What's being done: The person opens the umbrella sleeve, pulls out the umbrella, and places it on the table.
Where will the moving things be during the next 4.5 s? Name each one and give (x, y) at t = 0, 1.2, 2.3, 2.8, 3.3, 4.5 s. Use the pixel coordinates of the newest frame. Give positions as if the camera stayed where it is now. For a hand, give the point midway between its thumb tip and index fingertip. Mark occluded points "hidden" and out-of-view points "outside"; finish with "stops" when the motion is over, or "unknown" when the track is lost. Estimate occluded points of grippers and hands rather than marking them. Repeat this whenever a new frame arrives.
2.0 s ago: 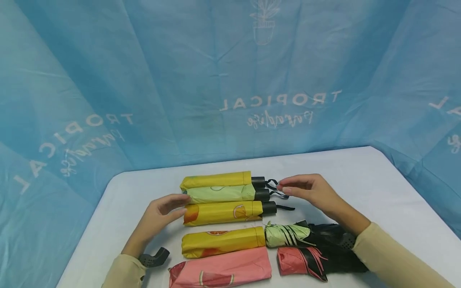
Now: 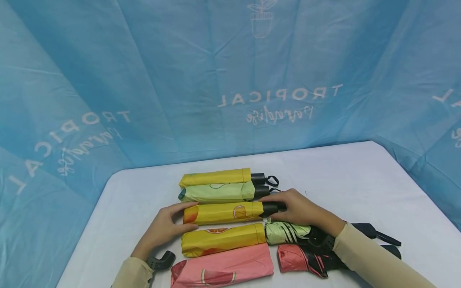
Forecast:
yellow citrus-print umbrella sleeve: (223, 213) (224, 205) (224, 201) (224, 201) (222, 199) (212, 196)
black folded umbrella with yellow tip: (233, 212) (234, 204) (235, 200) (236, 199) (241, 196) (255, 191)
left hand: (194, 213) (191, 204) (190, 203) (189, 202) (185, 202) (178, 199)
right hand: (258, 209) (264, 199) (272, 191) (274, 192) (279, 187) (286, 183)

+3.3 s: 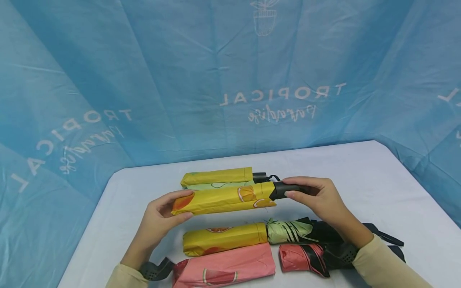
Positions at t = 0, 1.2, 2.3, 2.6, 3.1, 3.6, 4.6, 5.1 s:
yellow citrus-print umbrella sleeve: (223, 198) (214, 195) (211, 196) (211, 196) (209, 194) (209, 194) (205, 193) (206, 199)
black folded umbrella with yellow tip: (243, 195) (256, 190) (272, 187) (276, 188) (282, 184) (289, 183) (299, 181) (307, 188)
right hand: (281, 187) (288, 182) (305, 178) (309, 177) (315, 175) (321, 172) (335, 170) (342, 177)

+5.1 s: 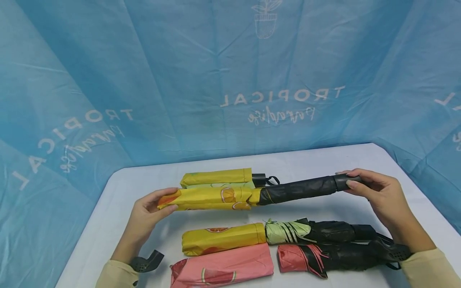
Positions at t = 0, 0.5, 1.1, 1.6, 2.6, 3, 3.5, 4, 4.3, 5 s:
yellow citrus-print umbrella sleeve: (205, 198) (205, 203) (209, 211) (216, 214) stops
black folded umbrella with yellow tip: (305, 189) (312, 191) (310, 198) (310, 206) (304, 208) stops
light green umbrella sleeve: (218, 185) (218, 185) (218, 185) (218, 185) (218, 185) (218, 185) (218, 185) (218, 185) (218, 185) (217, 195)
left hand: (173, 197) (175, 200) (181, 206) (188, 213) (185, 212) (168, 191) (182, 185) (185, 190) (187, 191) (193, 196)
right hand: (341, 178) (346, 181) (344, 187) (341, 194) (335, 194) (325, 180) (267, 181) (256, 187) (253, 190) (252, 193)

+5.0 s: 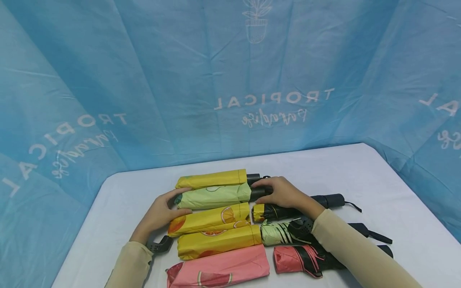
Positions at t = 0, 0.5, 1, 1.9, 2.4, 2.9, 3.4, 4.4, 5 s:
light green umbrella sleeve: (212, 195) (213, 196) (212, 194) (211, 188) (211, 188) (213, 187) (213, 185) (210, 183) (208, 183)
black folded umbrella with yellow tip: (222, 195) (222, 195) (222, 194) (223, 188) (224, 187) (226, 186) (229, 184) (233, 181) (238, 179)
left hand: (188, 199) (189, 198) (186, 196) (181, 190) (183, 189) (184, 188) (183, 187) (180, 186) (178, 186)
right hand: (248, 194) (248, 193) (249, 191) (253, 182) (254, 181) (256, 179) (258, 177) (264, 173) (269, 170)

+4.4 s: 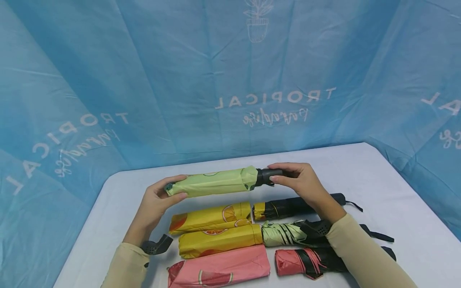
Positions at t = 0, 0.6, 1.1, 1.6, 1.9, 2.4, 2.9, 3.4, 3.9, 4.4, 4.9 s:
light green umbrella sleeve: (211, 182) (209, 182) (207, 182) (204, 182) (204, 183) (203, 182) (200, 182) stops
black folded umbrella with yellow tip: (234, 180) (239, 178) (242, 177) (247, 177) (249, 176) (252, 175) (260, 172) (265, 171) (272, 170) (277, 169) (287, 166)
left hand: (181, 185) (180, 185) (178, 185) (176, 186) (174, 186) (172, 185) (168, 184) stops
right hand: (265, 172) (270, 169) (273, 168) (278, 166) (280, 165) (283, 163) (290, 160) (296, 158) (302, 157) (307, 156) (317, 154)

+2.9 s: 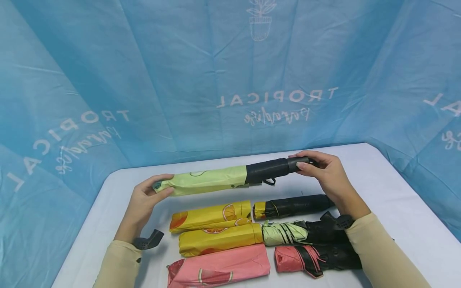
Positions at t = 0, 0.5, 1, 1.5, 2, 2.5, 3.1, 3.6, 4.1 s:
light green umbrella sleeve: (200, 181) (199, 181) (199, 181) (199, 182) (199, 181) (201, 185) (207, 193) (210, 195) (209, 197)
black folded umbrella with yellow tip: (261, 171) (266, 170) (273, 169) (278, 168) (288, 166) (296, 172) (301, 181) (299, 184) (299, 191)
left hand: (169, 182) (168, 182) (168, 182) (169, 183) (168, 183) (169, 184) (177, 189) (181, 192) (182, 195)
right hand: (292, 159) (297, 158) (303, 157) (309, 156) (318, 154) (327, 158) (330, 165) (328, 170) (327, 181)

